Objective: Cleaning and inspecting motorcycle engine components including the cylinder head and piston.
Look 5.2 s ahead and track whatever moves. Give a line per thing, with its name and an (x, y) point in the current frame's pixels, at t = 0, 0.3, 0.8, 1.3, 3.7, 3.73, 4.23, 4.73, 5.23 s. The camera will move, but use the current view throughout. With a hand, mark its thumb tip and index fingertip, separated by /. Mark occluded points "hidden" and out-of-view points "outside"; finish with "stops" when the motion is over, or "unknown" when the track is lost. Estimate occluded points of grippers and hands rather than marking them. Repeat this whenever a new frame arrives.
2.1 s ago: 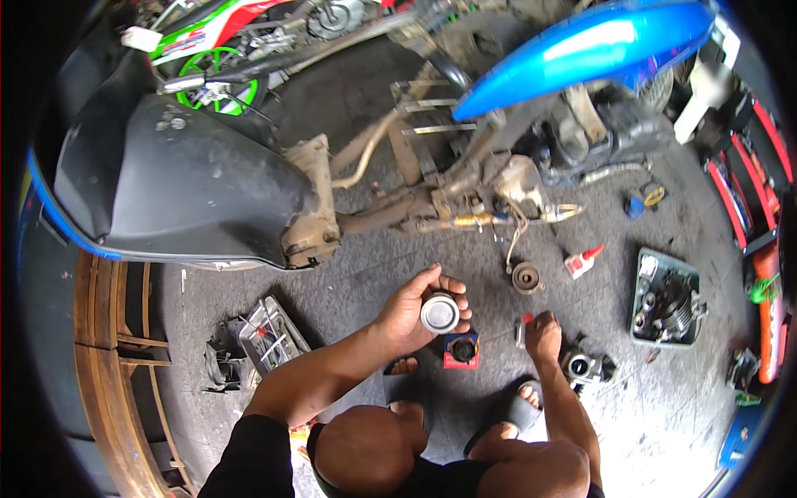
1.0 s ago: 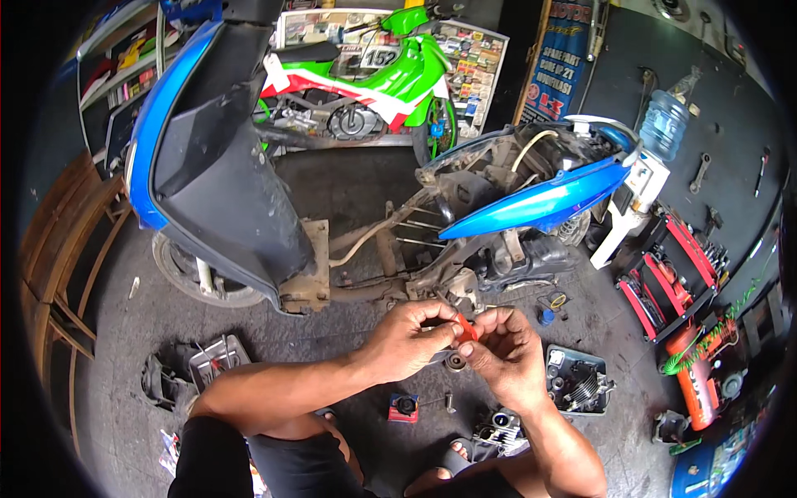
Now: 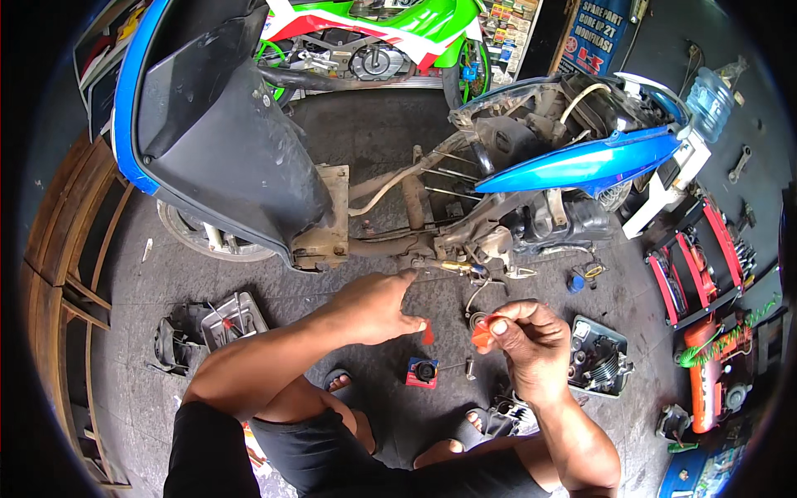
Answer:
small red plastic packet: (483, 334) (468, 335) (463, 329) (471, 320) (387, 429) stops
left hand: (418, 310)/(413, 301) (454, 321)/(461, 317) (452, 316)/(460, 320) (449, 305)/(463, 311) (440, 295)/(448, 300) (438, 296)/(446, 300) (442, 295)/(452, 298) (444, 294)/(453, 300) (446, 307)/(453, 311)
right hand: (497, 324)/(494, 319) (475, 325)/(474, 316) (477, 323)/(470, 315) (481, 310)/(473, 315) (518, 353)/(526, 344) (495, 336)/(503, 322) (450, 319)/(456, 300) (456, 315)/(460, 301) (462, 317)/(458, 307)

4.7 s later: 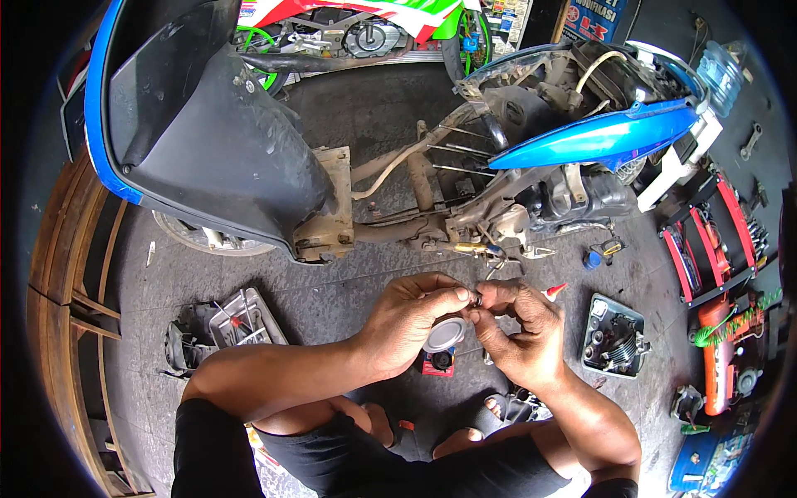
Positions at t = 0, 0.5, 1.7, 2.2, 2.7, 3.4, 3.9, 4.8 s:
silver piston: (443, 335) (442, 338) hidden (440, 338) (435, 300) (410, 337) (414, 349) (374, 376)
small wire circlip: (474, 299) (475, 308) (474, 314) (470, 311) (498, 290) (446, 338) (454, 360) hidden
left hand: (462, 290)/(473, 295) (465, 304)/(472, 307) (463, 320)/(463, 324) (460, 306)/(463, 313) (423, 247)/(449, 264) (387, 319)/(424, 308) (424, 373)/(421, 322) (393, 386)/(377, 348)
right hand: (476, 313)/(481, 297) (483, 315)/(479, 303) (480, 316)/(477, 322) (482, 311)/(475, 312) (506, 288)/(496, 291) (459, 331)/(447, 335) (467, 363)/(457, 369) (363, 238)/(369, 239)

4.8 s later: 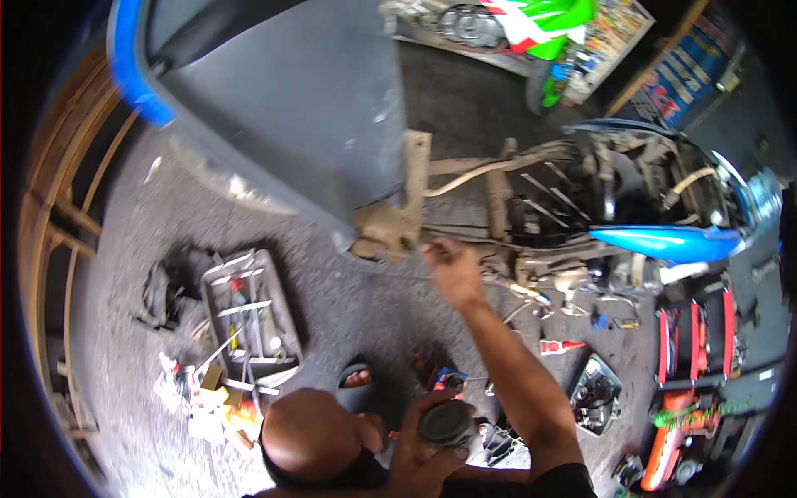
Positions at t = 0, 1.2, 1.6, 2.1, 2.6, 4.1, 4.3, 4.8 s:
silver piston: (446, 426) (426, 395) (447, 388) (457, 407) (459, 410) (288, 456) (139, 429) (167, 371)
yellow-handled screwdriver: hidden hidden hidden (233, 336) (233, 336) (233, 336) (233, 336) (271, 327)
left hand: (469, 440)/(450, 395) (418, 392)/(429, 365) (467, 412)/(438, 354) (478, 432)/(452, 369) (480, 437)/(452, 369) (299, 496)/(277, 410) (148, 464)/(127, 393) (160, 396)/(151, 344)
right hand: (430, 250)/(433, 251) (609, 155)/(608, 157) (619, 242)/(615, 234) (498, 424)/(500, 412) (495, 430)/(505, 425) (388, 329)/(385, 324) (277, 342)/(271, 333) (236, 349)/(239, 339)

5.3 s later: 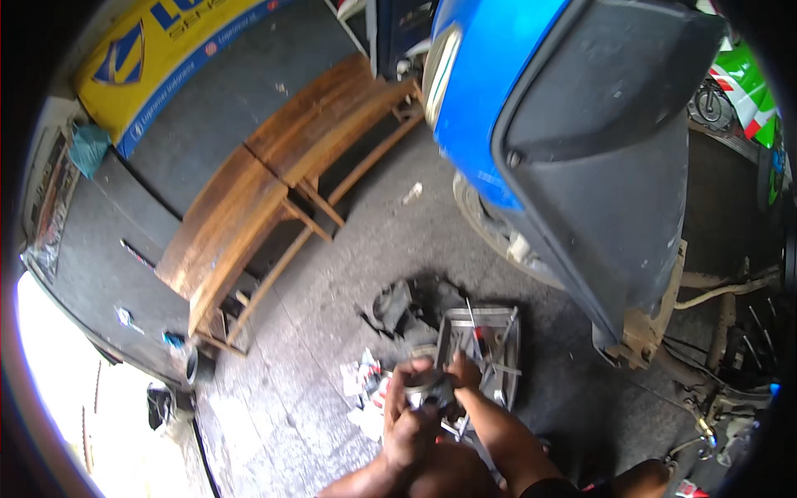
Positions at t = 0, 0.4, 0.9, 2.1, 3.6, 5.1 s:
silver piston: (428, 391) (514, 442) outside hidden outside outside
yellow-handled screwdriver: (549, 391) (602, 397) hidden hidden hidden hidden
left hand: (431, 406)/(430, 362) (513, 466)/(520, 398) unknown
right hand: (451, 365)/(461, 355) (609, 374)/(603, 383) unknown

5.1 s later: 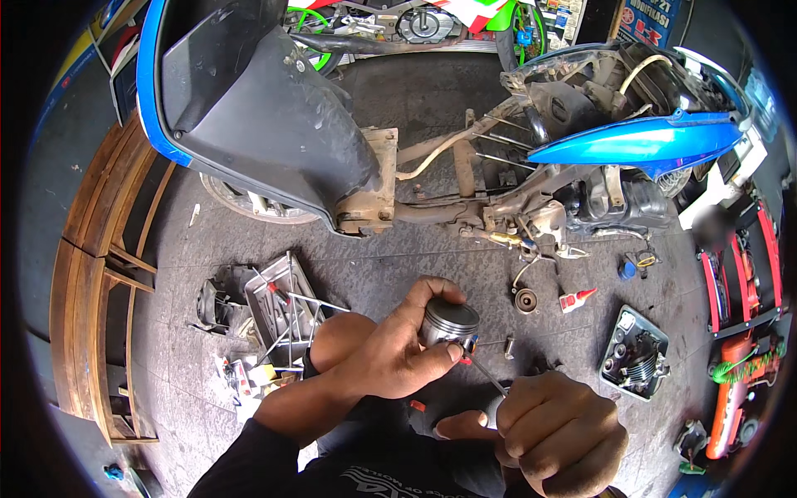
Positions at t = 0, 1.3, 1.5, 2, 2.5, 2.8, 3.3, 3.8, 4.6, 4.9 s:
silver piston: (450, 326) (440, 326) (447, 331) (421, 306) (419, 298) (357, 295) (331, 270) (347, 260) (452, 304) (418, 299)
yellow-handled screwdriver: (513, 401) (513, 404) (520, 409) (695, 417) (681, 431) (661, 228) (655, 353) hidden hidden hidden
left hand: (460, 348)/(461, 299) (462, 350)/(444, 303) (463, 352)/(445, 307) (434, 322)/(425, 279) (436, 308)/(428, 275) (358, 301)/(362, 267) (311, 275)/(348, 239) (337, 269)/(360, 236) (456, 329)/(438, 271) (432, 328)/(425, 263)
right hand: outside/(558, 486) outside/(562, 497) outside/(593, 492) (683, 432)/(705, 378) unknown

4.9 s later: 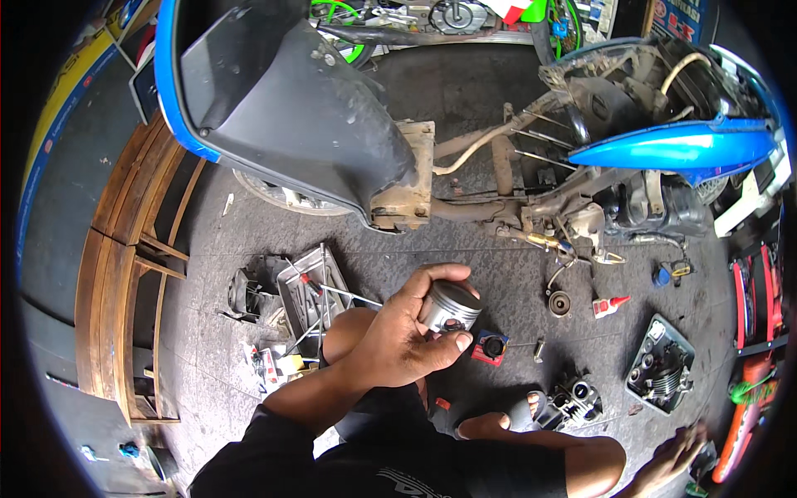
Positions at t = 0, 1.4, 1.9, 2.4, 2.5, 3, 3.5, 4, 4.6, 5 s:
silver piston: (450, 309) (412, 313) (424, 330) (428, 322) (428, 325) (449, 342) (442, 340) (448, 339) (436, 333) (434, 342)
yellow-handled screwdriver: hidden (524, 470) (481, 349) (480, 328) (483, 330) (487, 333) (588, 440) (527, 487) (450, 453) (451, 457)
left hand: (461, 339)/(458, 273) (421, 341)/(431, 271) (416, 351)/(445, 279) (425, 343)/(446, 287) (422, 340)/(445, 291) (446, 358)/(454, 325) (430, 348)/(440, 316) (440, 349)/(447, 318) (440, 363)/(426, 326) (438, 374)/(427, 334)
right hand: (680, 427)/(692, 416) (502, 486)/(537, 462) (441, 358)/(454, 316) (442, 347)/(449, 315) (445, 348)/(450, 315) (459, 364)/(458, 330) (669, 477)/(607, 461) unknown

